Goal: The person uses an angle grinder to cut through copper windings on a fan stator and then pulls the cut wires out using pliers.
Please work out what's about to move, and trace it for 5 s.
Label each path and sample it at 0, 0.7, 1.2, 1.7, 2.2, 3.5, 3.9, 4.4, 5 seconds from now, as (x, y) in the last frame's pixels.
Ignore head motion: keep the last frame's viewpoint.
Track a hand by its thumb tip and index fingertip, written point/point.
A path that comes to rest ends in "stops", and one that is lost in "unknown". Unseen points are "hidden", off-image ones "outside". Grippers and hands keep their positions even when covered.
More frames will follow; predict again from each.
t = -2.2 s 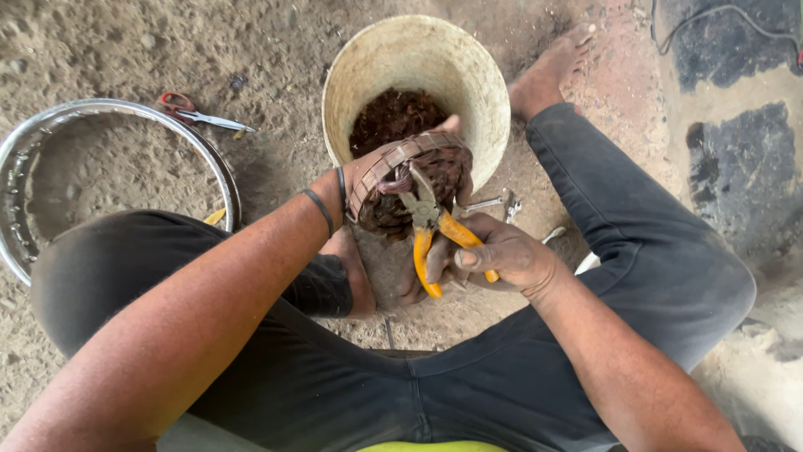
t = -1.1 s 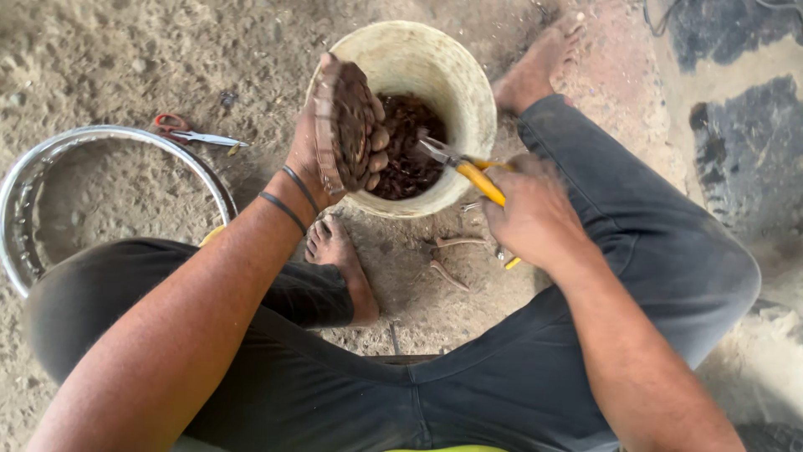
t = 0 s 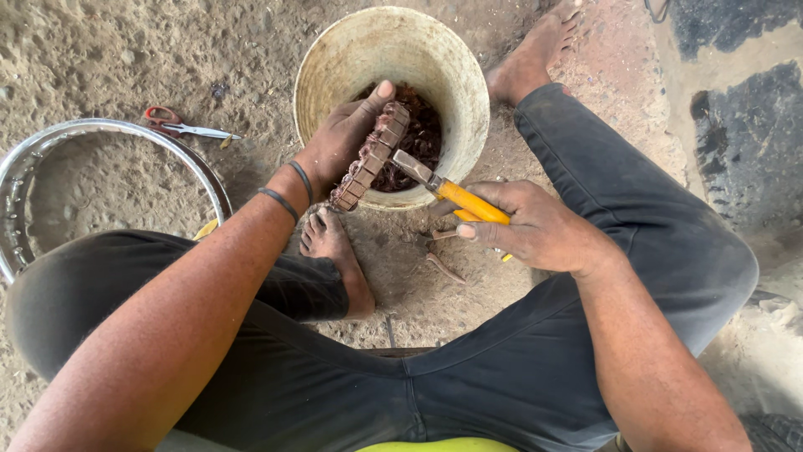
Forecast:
round fan stator with copper windings: (371, 156) (374, 153) (380, 170) (390, 145) (380, 160) (332, 96) (331, 120) (351, 140) (360, 156)
yellow-handled pliers: (449, 191) (434, 195) (438, 200) (425, 169) (418, 191) (526, 144) (468, 150) (439, 174) (438, 194)
left hand: (387, 84)/(398, 119) (392, 79)/(403, 117) (404, 98)/(426, 167) (381, 62)/(412, 109) (393, 95)/(420, 124) (322, 35)/(357, 90) (312, 34)/(376, 100) (354, 59)/(382, 121) (389, 83)/(392, 118)
right hand: (460, 235)/(446, 205) (435, 218)/(434, 206) (434, 253)/(427, 222) (418, 195)/(420, 167) (410, 255)/(407, 228) (503, 189)/(498, 177) (474, 190)/(491, 190) (453, 219)/(443, 202) (444, 227)/(440, 214)

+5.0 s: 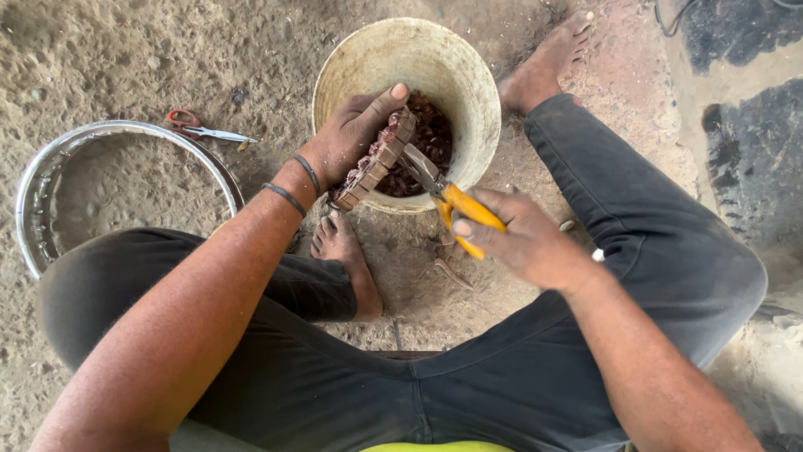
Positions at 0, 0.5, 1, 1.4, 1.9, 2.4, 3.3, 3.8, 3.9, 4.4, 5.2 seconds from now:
round fan stator with copper windings: (374, 161) (374, 170) (380, 165) (388, 173) (396, 128) (386, 132) (396, 101) (389, 107) (377, 116) (392, 137) (374, 130)
yellow-handled pliers: (449, 198) (439, 207) (450, 190) (453, 207) (428, 182) (428, 189) (474, 149) (485, 134) (472, 146) (487, 150) (440, 190)
left hand: (404, 90)/(405, 125) (404, 102)/(406, 118) (403, 87)/(412, 131) (422, 101)/(422, 151) (363, 47)/(356, 80) (360, 56)/(355, 82) (378, 60)/(377, 70) (370, 57)/(371, 80) (354, 39)/(365, 73) (373, 57)/(384, 100) (345, 37)/(382, 62)
right hand: (454, 230)/(451, 219) (437, 237)/(437, 224) (447, 229)/(450, 204) (445, 251)/(442, 233) (398, 230)/(407, 226) (430, 249)/(412, 227) (453, 185)/(469, 168) (495, 158)/(522, 127) (490, 166)/(512, 134) (504, 149)/(532, 111) (433, 231)/(435, 197)

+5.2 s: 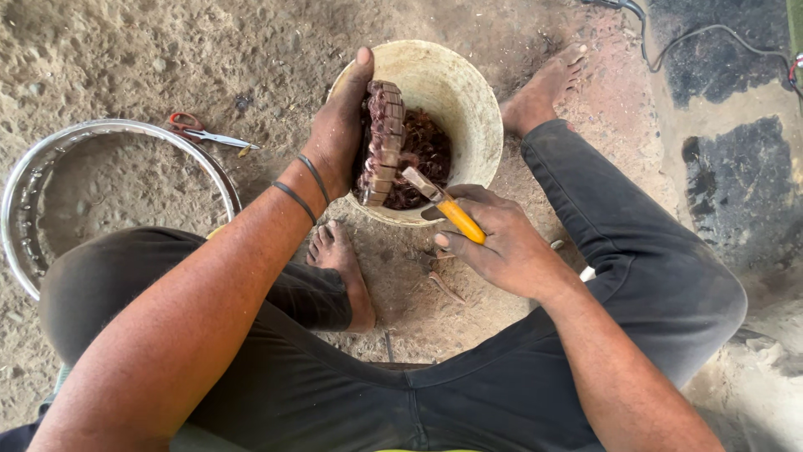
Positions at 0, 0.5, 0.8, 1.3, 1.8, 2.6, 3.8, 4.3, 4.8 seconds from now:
round fan stator with copper windings: (381, 143) (382, 141) (375, 142) (371, 126) (359, 106) (372, 118) (401, 149) (385, 120) (376, 112)
yellow-handled pliers: (444, 205) (438, 203) (470, 164) (440, 193) (437, 212) (435, 203) (481, 152) (482, 179) (491, 183)
left hand: (362, 54)/(392, 79) (360, 58)/(393, 81) (380, 75)/(364, 130) (321, 37)/(328, 99) (283, 30)/(299, 93) (308, 33)/(328, 81) (413, 104)/(384, 128) (377, 66)/(367, 90) (360, 56)/(350, 90)
right hand: (436, 244)/(438, 211) (423, 245)/(436, 237) (479, 186)/(501, 182) (433, 232)/(426, 220) (450, 254)/(438, 236) (442, 240)/(428, 238) (478, 186)/(498, 176) (499, 216)/(498, 188) (510, 215)/(510, 190)

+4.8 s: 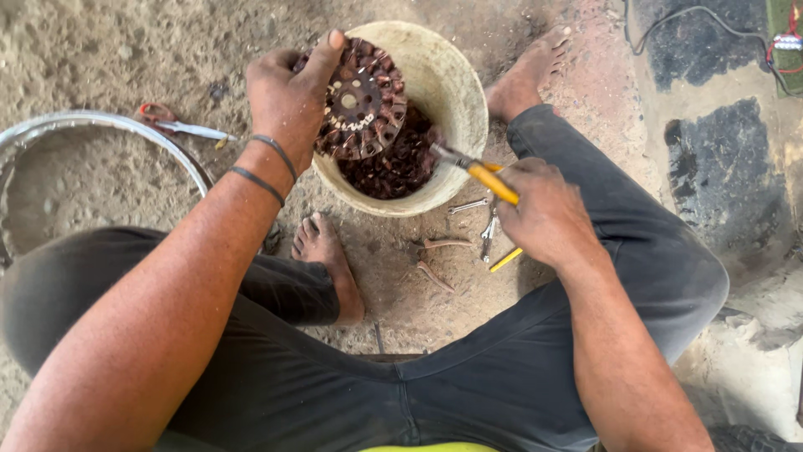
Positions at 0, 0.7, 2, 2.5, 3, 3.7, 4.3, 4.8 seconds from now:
round fan stator with copper windings: (356, 99) (353, 99) (303, 55) (339, 76) (349, 82) (358, 88) (353, 80) (374, 109)
yellow-handled pliers: (477, 171) (472, 163) (452, 169) (448, 166) (448, 159) (431, 154) (477, 141) (437, 186)
left hand: (338, 39)/(328, 76) (338, 43)/(318, 85) outside/(247, 42) (285, 15)/(298, 47) (297, 25)/(306, 53) (296, 22)/(327, 47) (289, 19)/(321, 40) (330, 37)/(348, 79)
right hand: (496, 202)/(496, 177) (484, 199)/(484, 170) (450, 203)/(463, 203) (451, 204)/(459, 191) (452, 194)/(469, 184) (448, 177)/(420, 178) (460, 166)/(463, 182) (439, 217)/(434, 212)

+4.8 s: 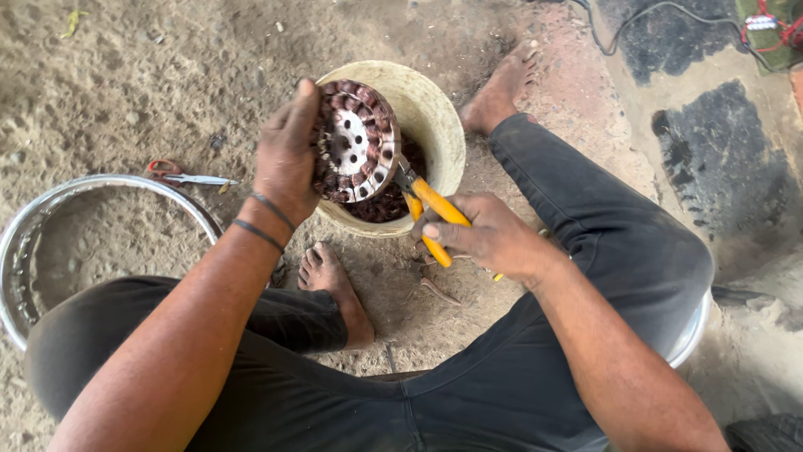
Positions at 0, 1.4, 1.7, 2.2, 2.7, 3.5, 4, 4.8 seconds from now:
round fan stator with copper windings: (354, 141) (353, 191) (372, 195) (370, 164) (356, 156) (355, 191) (316, 148) (338, 152)
yellow-handled pliers: (423, 203) (413, 242) (406, 255) (395, 239) (416, 188) (446, 185) (408, 209) (396, 225)
left hand: (305, 83)/(328, 118) (376, 126)/(375, 153) (378, 124)/(406, 174) (320, 94)/(365, 127) (314, 91)/(347, 124) (375, 124)/(382, 150) (263, 75)/(286, 129) (291, 96)/(309, 106)
right hand: (427, 232)/(424, 229) (412, 284)/(415, 268) (413, 315)/(400, 298) (381, 287)/(374, 282) (416, 214)/(421, 194) (470, 198)/(461, 154) (410, 242)/(400, 240) (409, 260)/(408, 259)

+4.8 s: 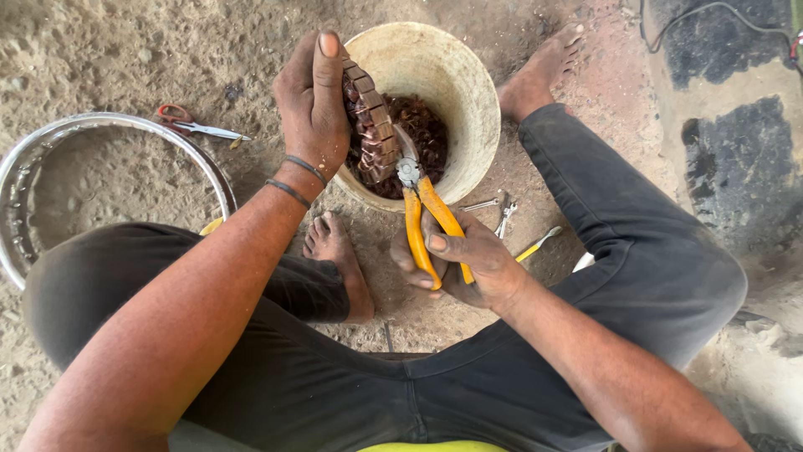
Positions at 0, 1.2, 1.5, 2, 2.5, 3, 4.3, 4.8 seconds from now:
round fan stator with copper windings: (369, 118) (381, 136) (377, 130) (397, 99) (401, 100) (381, 96) (350, 125) hidden
yellow-handled pliers: (422, 203) (442, 167) (421, 186) (458, 177) (459, 149) (453, 152) (402, 196) (420, 206)
left hand: (328, 48)/(342, 63) (352, 44)/(354, 97) (340, 55)/(336, 93) (378, 58)/(390, 40) (397, 68)/(374, 66) (364, 67)/(367, 38) (291, 39)/(324, 75) unknown
right hand: (432, 243)/(428, 241) (425, 210)/(437, 205) (422, 244)/(406, 212) (478, 232)/(469, 230) (432, 183)/(443, 186) (428, 209)/(444, 200) (397, 251)/(398, 243) (412, 257)/(405, 232)

